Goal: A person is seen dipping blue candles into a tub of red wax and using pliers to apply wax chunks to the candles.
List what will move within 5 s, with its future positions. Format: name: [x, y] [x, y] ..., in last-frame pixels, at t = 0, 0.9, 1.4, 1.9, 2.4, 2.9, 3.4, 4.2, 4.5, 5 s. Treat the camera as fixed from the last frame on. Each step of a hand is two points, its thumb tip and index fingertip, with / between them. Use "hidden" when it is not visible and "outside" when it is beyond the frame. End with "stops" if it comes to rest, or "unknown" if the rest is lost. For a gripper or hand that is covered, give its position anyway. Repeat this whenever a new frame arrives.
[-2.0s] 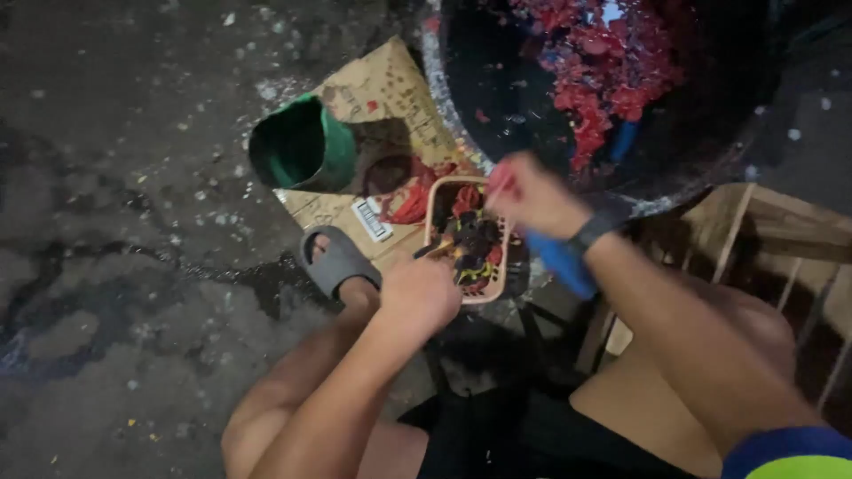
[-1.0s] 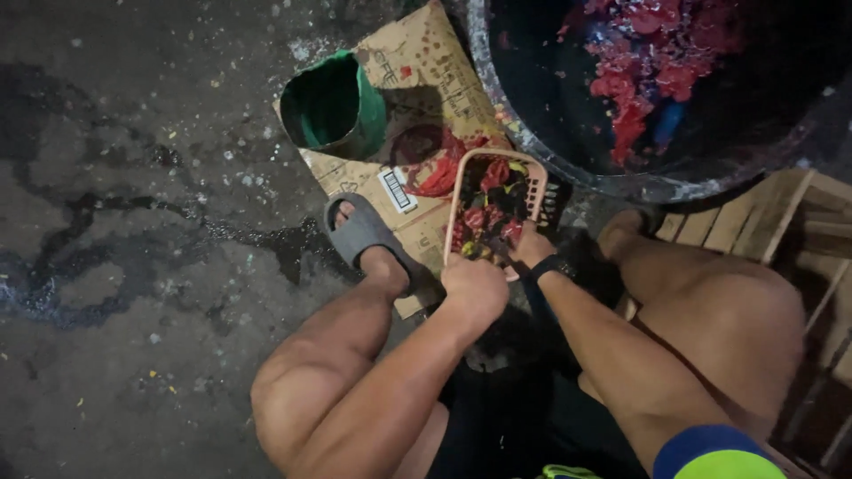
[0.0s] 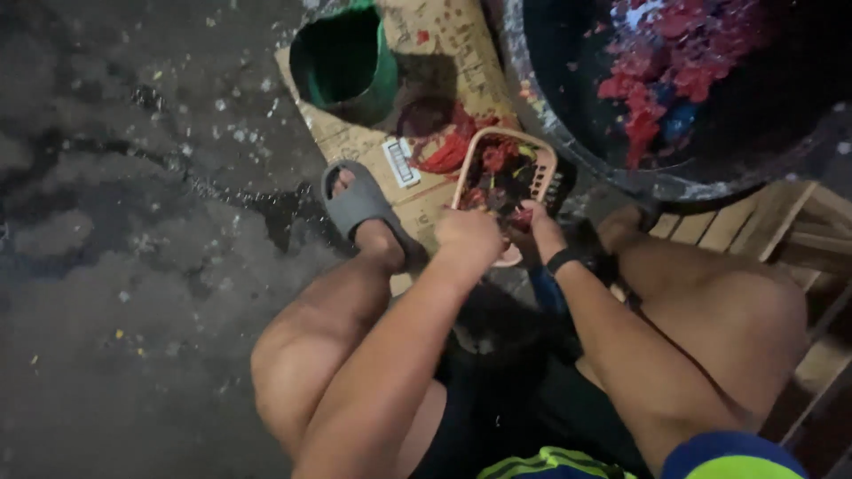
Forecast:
pliers with yellow and black handles: [487, 220] [550, 151] [547, 100] [505, 111] [602, 78] [631, 62] [682, 79] [683, 107] [703, 105] [628, 70]
blue candle tube with small red wax tip: [541, 274] [692, 346] hidden hidden hidden hidden hidden hidden hidden hidden
blue candle tube with thick red wax cap: [678, 120] [678, 120] [678, 120] [633, 73] [711, 28] outside [762, 34] [738, 70] [747, 77] [734, 73]
left hand: [489, 227]/[484, 234] [556, 190]/[518, 177] [558, 153]/[525, 148] [515, 169]/[494, 156] [606, 151]/[562, 148] [635, 137]/[582, 131] [696, 135]/[638, 143] [708, 128]/[660, 142] [724, 135]/[680, 145] [648, 109]/[621, 121]
right hand: [506, 230]/[522, 204] [728, 299]/[729, 314] [717, 118]/[708, 111] [614, 115]/[625, 70] [710, 41]/[696, 59] outside outside [731, 39]/[791, 24] [739, 52]/[812, 37] [732, 42]/[793, 23]

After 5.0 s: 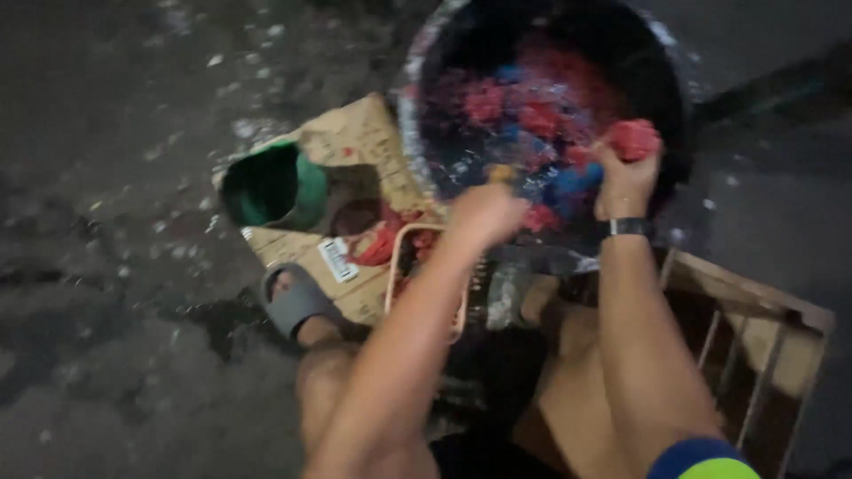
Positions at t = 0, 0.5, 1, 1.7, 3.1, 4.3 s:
pliers with yellow and black handles: [503, 177] [552, 166] [541, 140] [544, 161] [509, 176] [517, 183]
blue candle tube with thick red wax cap: [596, 168] [600, 158] [628, 146] [627, 144] [577, 158] [574, 169]
left hand: [521, 208]/[508, 214] [561, 230]/[527, 227] [555, 201]/[520, 205] [538, 227]/[512, 216] [496, 230]/[489, 219] [510, 240]/[504, 208]
right hand: [588, 145]/[625, 133] [655, 110]/[653, 111] [689, 102]/[670, 95] [612, 129]/[663, 71] [592, 170]/[597, 104] [573, 168]/[604, 122]

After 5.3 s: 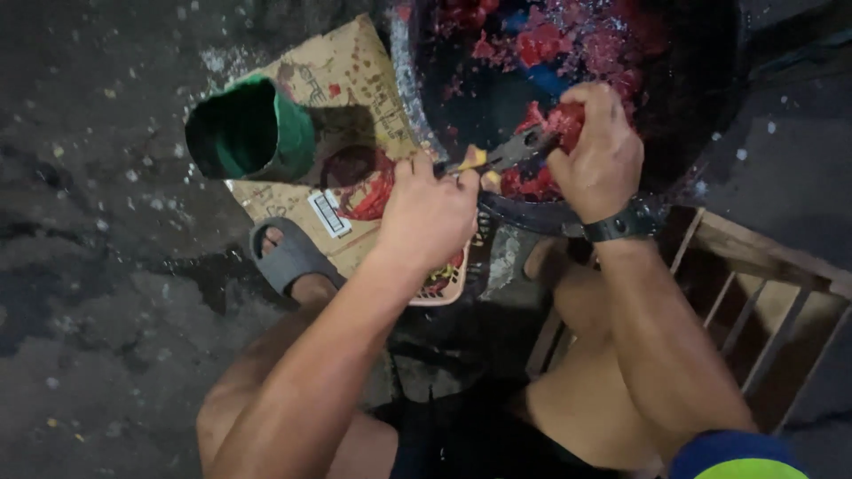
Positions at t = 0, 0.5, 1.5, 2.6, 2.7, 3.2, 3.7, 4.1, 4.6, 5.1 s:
pliers with yellow and black handles: [482, 166] [456, 127] [525, 151] [523, 136] [513, 136] [539, 145] [548, 135] [526, 148] [521, 160] [538, 151]
blue candle tube with thick red wax cap: [568, 149] [609, 155] [613, 113] [610, 151] [614, 149] [658, 130] [662, 138] [646, 146] [629, 151] [675, 145]
left hand: [464, 200]/[457, 193] [462, 213]/[446, 186] [489, 233]/[506, 181] [525, 193]/[509, 172] [515, 199]/[498, 179] [524, 215]/[512, 185] [525, 213]/[522, 175] [497, 230]/[502, 186] [491, 200]/[491, 189] [513, 239]/[511, 193]
right hand: [559, 144]/[565, 102] [559, 125]/[577, 74] [624, 128]/[642, 42] [600, 115]/[648, 70] [606, 115]/[655, 69] [684, 91]/[707, 29] [775, 59]/[681, 33] [653, 94]/[621, 62] [620, 104]/[606, 87] [771, 72]/[676, 57]

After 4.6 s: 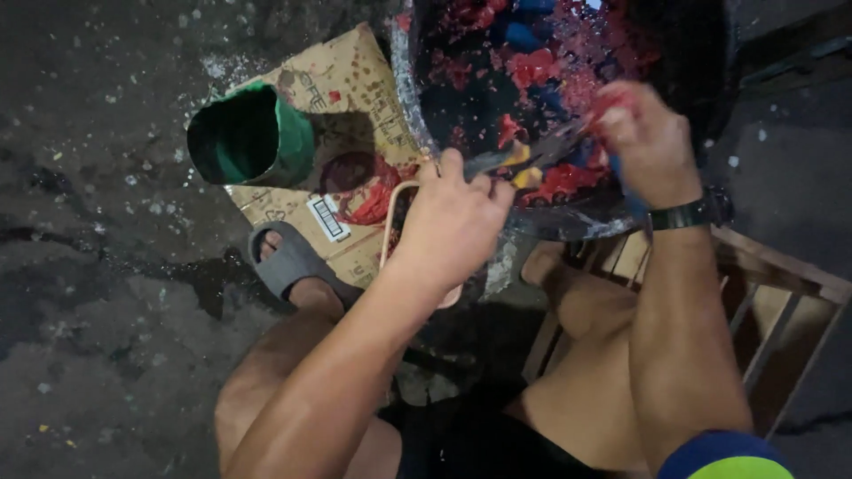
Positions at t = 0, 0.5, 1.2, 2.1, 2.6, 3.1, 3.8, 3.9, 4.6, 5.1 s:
pliers with yellow and black handles: [519, 165] [536, 156] [528, 149] [513, 165] [529, 161] [516, 162] [492, 144] [496, 147] [482, 150] [493, 169]
blue candle tube with thick red wax cap: [624, 157] [668, 151] [642, 164] [611, 174] [640, 156] [622, 140] [601, 168] [603, 168] [566, 159] [598, 161]
left hand: [491, 204]/[490, 193] [512, 242]/[510, 197] [506, 212]/[507, 190] [496, 212]/[488, 190] [522, 240]/[509, 209] [501, 242]/[493, 197] [485, 206]/[472, 176] [481, 197]/[470, 184] [487, 193]/[470, 185] [495, 214]/[472, 186]
right hand: [615, 111]/[602, 95] [759, 82]/[669, 67] [684, 80]/[634, 80] [608, 116]/[591, 113] [733, 70]/[646, 67] [643, 104]/[617, 72] [578, 143]/[605, 56] [577, 139]/[601, 58] [563, 166]/[542, 100] [578, 153]/[578, 96]

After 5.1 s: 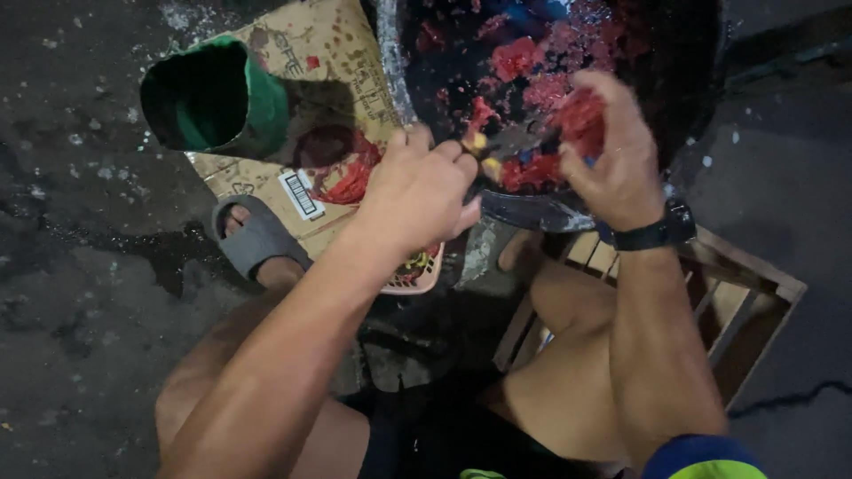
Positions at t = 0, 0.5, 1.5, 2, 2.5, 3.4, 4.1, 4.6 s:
pliers with yellow and black handles: [482, 154] [522, 141] [564, 112] [519, 83] [545, 94] [519, 131] [550, 139] [521, 151]
blue candle tube with thick red wax cap: [591, 153] [618, 167] [605, 144] [590, 147] [639, 123] [600, 127] [596, 141] [598, 161]
left hand: [481, 201]/[459, 170] [533, 208]/[542, 167] [562, 216]/[536, 179] [561, 189]/[538, 135] [544, 188]/[525, 141] [511, 201]/[491, 187] [523, 203]/[516, 171] [508, 215]/[491, 194]
right hand: [571, 143]/[577, 81] [629, 124]/[631, 59] [687, 57]/[597, 79] [651, 86]/[620, 112] [691, 71]/[672, 18] [573, 136]/[608, 73] [557, 147]/[573, 106] [570, 165]/[577, 110]

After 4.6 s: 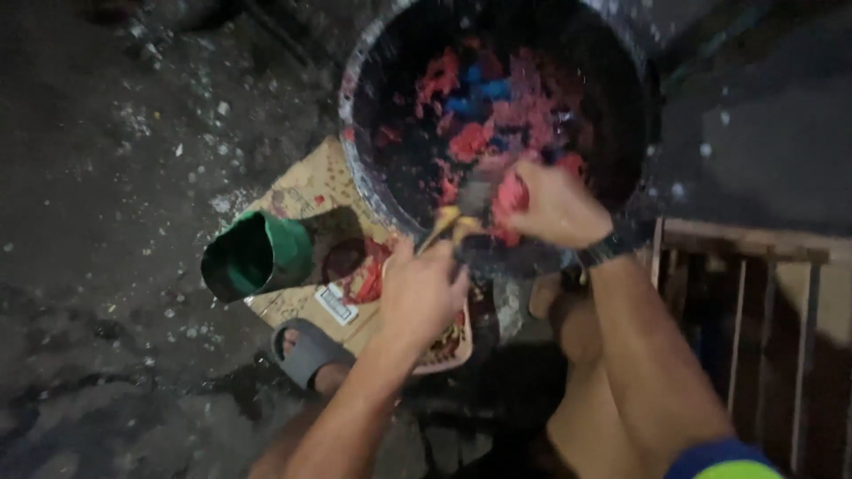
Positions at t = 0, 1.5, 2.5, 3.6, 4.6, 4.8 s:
pliers with yellow and black handles: [457, 221] [448, 221] [453, 221] [419, 197] [417, 237] [425, 246]
blue candle tube with thick red wax cap: [526, 206] [536, 166] [530, 168] [526, 208] [516, 202] [507, 206]
left hand: [464, 275]/[445, 262] [453, 273]/[437, 264] [465, 276]/[439, 255] [450, 245]/[419, 248] [418, 302]/[400, 287] [422, 312]/[413, 280]
right hand: [503, 217]/[493, 173] [518, 185]/[515, 120] [509, 174]/[506, 132] [492, 169]/[517, 112] [518, 140]/[492, 157] [497, 159]/[480, 167]

